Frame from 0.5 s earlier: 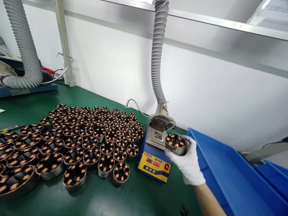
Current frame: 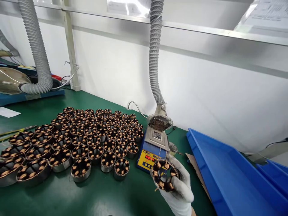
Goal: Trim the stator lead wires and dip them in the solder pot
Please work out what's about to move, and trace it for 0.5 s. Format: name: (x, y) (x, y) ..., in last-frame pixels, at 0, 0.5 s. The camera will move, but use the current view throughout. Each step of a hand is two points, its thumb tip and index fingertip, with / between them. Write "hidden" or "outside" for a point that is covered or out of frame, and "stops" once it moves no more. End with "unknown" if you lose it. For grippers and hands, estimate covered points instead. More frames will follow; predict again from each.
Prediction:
copper-wound motor stator: (164, 175) (166, 188)
right hand: (158, 177)/(168, 170) (168, 189)/(169, 188)

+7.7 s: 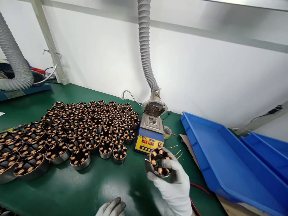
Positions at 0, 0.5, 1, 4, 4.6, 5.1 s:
copper-wound motor stator: (161, 163) (140, 194) (139, 193) hidden hidden hidden
copper-wound motor stator: (80, 158) (80, 158) (80, 158) (97, 181) (128, 202) (131, 202)
right hand: (151, 171)/(162, 165) (132, 198)/(138, 195) (168, 200)/(164, 190) unknown

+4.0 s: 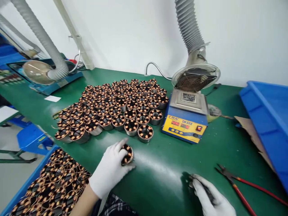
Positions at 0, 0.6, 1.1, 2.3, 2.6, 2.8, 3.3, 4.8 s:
copper-wound motor stator: (126, 155) (157, 181) (160, 182) (165, 188) (170, 188) (170, 194) (173, 187) (155, 185)
left hand: (129, 160)/(127, 155) (165, 191)/(162, 181) (170, 197)/(164, 180) (153, 155)/(155, 157) (163, 192)/(158, 156) (164, 180)/(161, 161) outside/(164, 168) (148, 159)/(147, 152)

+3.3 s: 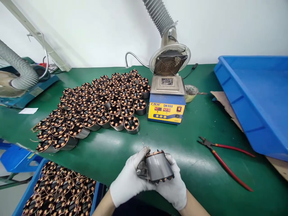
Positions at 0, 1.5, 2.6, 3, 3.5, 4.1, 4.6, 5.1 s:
copper-wound motor stator: (158, 167) (145, 169) (145, 172) stops
left hand: (155, 194)/(151, 152) (132, 148)/(132, 142) (143, 156)/(138, 145) (140, 148)/(136, 148) (137, 150)/(141, 152) (135, 152)/(136, 156) (140, 152)/(140, 148) (129, 154)/(131, 153)

